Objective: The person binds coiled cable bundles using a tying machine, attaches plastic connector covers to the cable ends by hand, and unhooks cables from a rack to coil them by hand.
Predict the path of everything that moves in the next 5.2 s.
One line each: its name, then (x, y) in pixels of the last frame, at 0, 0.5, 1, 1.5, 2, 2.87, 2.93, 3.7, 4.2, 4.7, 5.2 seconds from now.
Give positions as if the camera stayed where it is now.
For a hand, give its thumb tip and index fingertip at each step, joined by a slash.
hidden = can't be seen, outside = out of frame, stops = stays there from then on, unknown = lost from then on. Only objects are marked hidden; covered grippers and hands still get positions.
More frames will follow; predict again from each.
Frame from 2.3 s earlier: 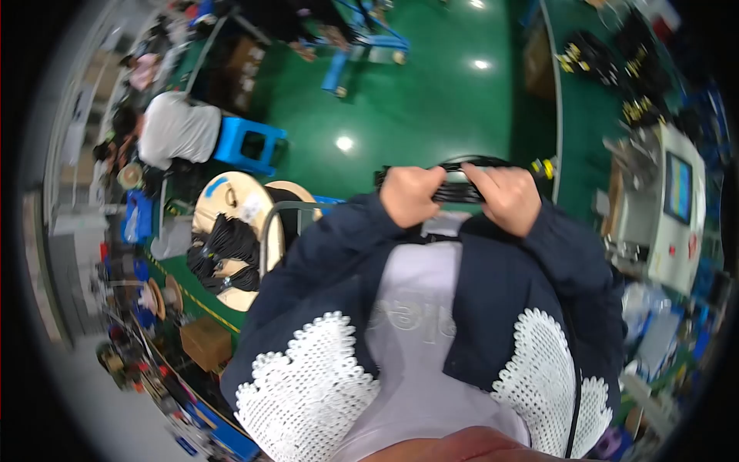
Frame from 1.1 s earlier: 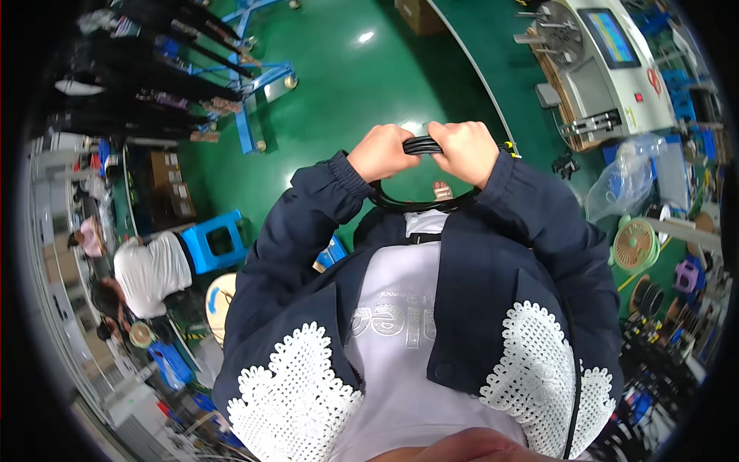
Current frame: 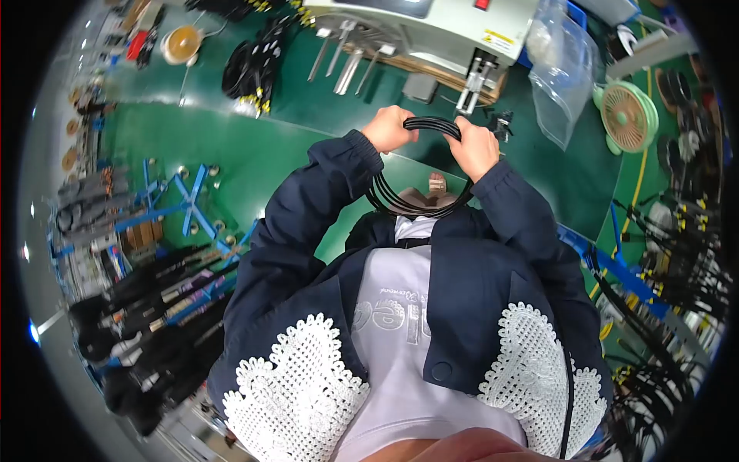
coiled black cable bundle: (426, 150) (464, 124) (468, 107) (468, 103) (468, 102) (445, 128) (439, 127) (436, 135) (448, 124) (480, 107) (483, 103)
left hand: (414, 136)/(415, 135) (459, 99)/(448, 104) (459, 83)/(448, 82) (459, 81)/(448, 75) (459, 80)/(448, 71) (407, 108)/(406, 99) (402, 109)/(398, 101) (402, 113)/(400, 105) (419, 100)/(407, 95) (448, 91)/(438, 83) (452, 99)/(446, 92)
right hand: (447, 134)/(461, 133) (484, 108)/(488, 116) (488, 95)/(495, 106) (488, 93)/(497, 99) (488, 93)/(496, 100) (470, 77)/(481, 80) (466, 76)/(477, 79) (524, 142)/(529, 146) (528, 165)/(531, 166) (607, 37)/(610, 38) (606, 15)/(601, 11)

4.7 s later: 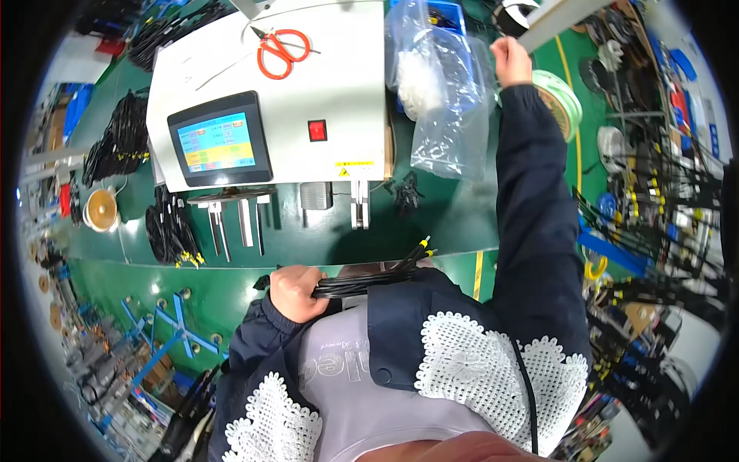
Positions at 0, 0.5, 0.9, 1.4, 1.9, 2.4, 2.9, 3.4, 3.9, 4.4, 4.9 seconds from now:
coiled black cable bundle: (360, 282) (364, 265) (367, 244) (355, 278) (343, 294) (343, 297) (335, 298) (342, 302) (338, 305) (327, 347) (330, 367)
left hand: (325, 283)/(312, 286) (333, 282)/(325, 280) (349, 250)/(342, 249) (330, 261)/(325, 255) (333, 266)/(327, 256) (332, 275)/(326, 268) (333, 288)/(318, 286) (334, 275)/(329, 264) (333, 299)/(322, 297) (308, 325)/(303, 324) (325, 378)/(319, 370)
right hand: (493, 46)/(497, 46) (483, 19)/(476, 15) (392, 237)/(371, 212) (361, 256)/(371, 247) (355, 257)/(352, 251) (338, 285)/(346, 276) (339, 277)/(348, 265) (331, 294)/(349, 284) (343, 287)/(354, 274) (333, 356)/(353, 354) (334, 355)/(349, 364)

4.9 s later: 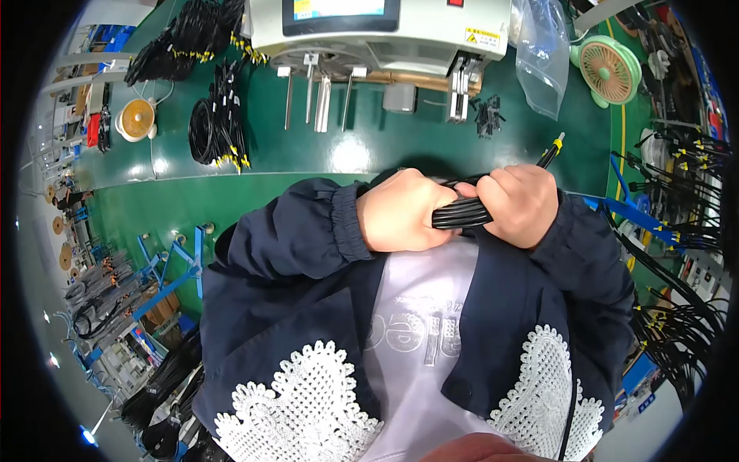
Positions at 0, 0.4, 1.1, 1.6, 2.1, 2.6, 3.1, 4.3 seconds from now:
coiled black cable bundle: (461, 210) (461, 211) (470, 195) (470, 142) (480, 153) (468, 174) (468, 182) (463, 179)
left hand: (445, 233)/(441, 220) (432, 211)/(442, 198) (442, 210)/(446, 194) (446, 138)/(440, 128) (472, 108)/(457, 94) (461, 142)/(450, 130) (454, 154)/(447, 149) (451, 155)/(446, 151)
right hand: (470, 191)/(493, 198) (478, 234)/(491, 219) (486, 183)/(496, 170) (494, 141)/(501, 135) (496, 120)/(509, 126) (491, 146)/(497, 136) (484, 160)/(486, 159) (460, 159)/(482, 143)

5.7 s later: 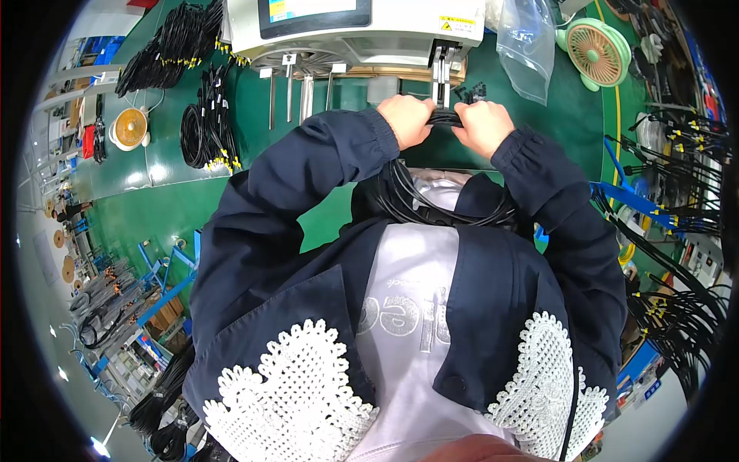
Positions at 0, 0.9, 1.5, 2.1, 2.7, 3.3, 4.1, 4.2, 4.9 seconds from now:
coiled black cable bundle: (445, 159) (453, 153) (470, 139) (472, 197) (465, 209) (471, 198) (464, 197) (464, 200) (444, 116)
left hand: (429, 126)/(423, 115) (429, 125)/(423, 114) (452, 149)/(445, 134) (431, 189)/(441, 177) (426, 209)/(422, 195) (435, 205)/(439, 182) (434, 193)/(435, 165) (434, 194)/(433, 170) (431, 95)/(412, 88)
right hand: (457, 128)/(464, 119) (476, 139)/(484, 142) (493, 138)/(497, 120) (482, 216)/(488, 203) (507, 213)/(507, 202) (507, 189)/(520, 190) (502, 190)/(519, 195) (501, 191)/(519, 197) (461, 95)/(474, 99)

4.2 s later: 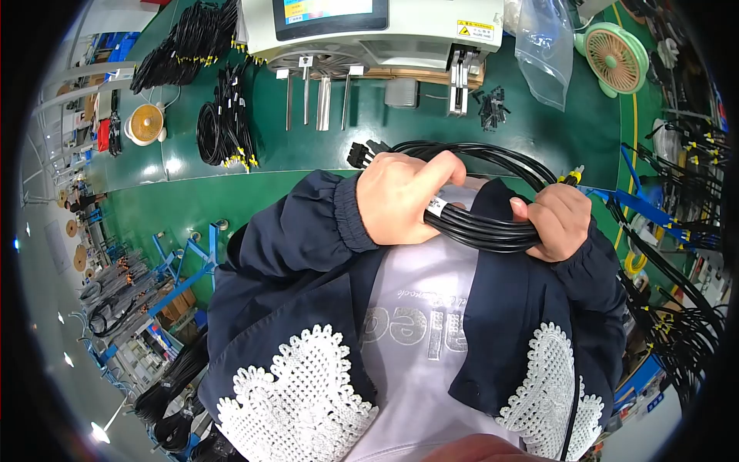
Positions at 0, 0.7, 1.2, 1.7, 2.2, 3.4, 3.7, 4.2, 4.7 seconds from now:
coiled black cable bundle: (478, 214) (462, 122) (466, 139) (458, 169) (459, 171) (456, 111) stops
left hand: (449, 207)/(448, 184) (449, 100)/(430, 93) (452, 107)/(443, 96) (454, 141)/(444, 132) (451, 142)/(441, 139) (447, 83)/(444, 84) stops
right hand: (515, 205)/(533, 213) (479, 101)/(492, 106) (486, 124)/(501, 129) (486, 140)/(485, 124) (482, 144)/(489, 137) (473, 85)/(481, 88) (474, 84)/(479, 80) stops

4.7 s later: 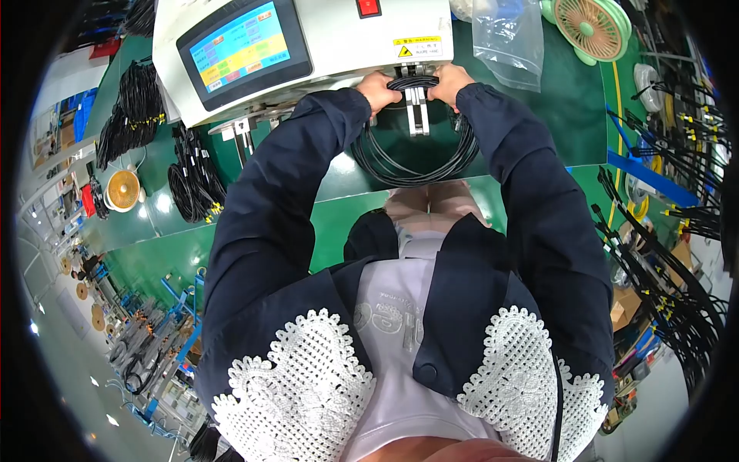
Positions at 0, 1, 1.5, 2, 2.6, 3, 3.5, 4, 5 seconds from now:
coiled black cable bundle: (413, 125) (408, 233) (429, 228) (450, 189) (409, 236) (365, 301) (389, 314) (401, 308) (407, 293)
left hand: (399, 96)/(399, 97) (367, 234)/(360, 226) (380, 233)/(377, 221) (397, 217)/(396, 197) (387, 231)/(378, 219) (338, 281)/(326, 282) (375, 304)/(367, 299) (391, 295)/(380, 296) (397, 275)/(388, 277)
right hand: (429, 95)/(435, 82) (412, 97)/(420, 96) (591, 43)/(598, 48) outside (430, 239)/(398, 208) (339, 274)/(325, 258) (379, 298)/(377, 286) (397, 284)/(395, 276) (405, 259)/(404, 252)

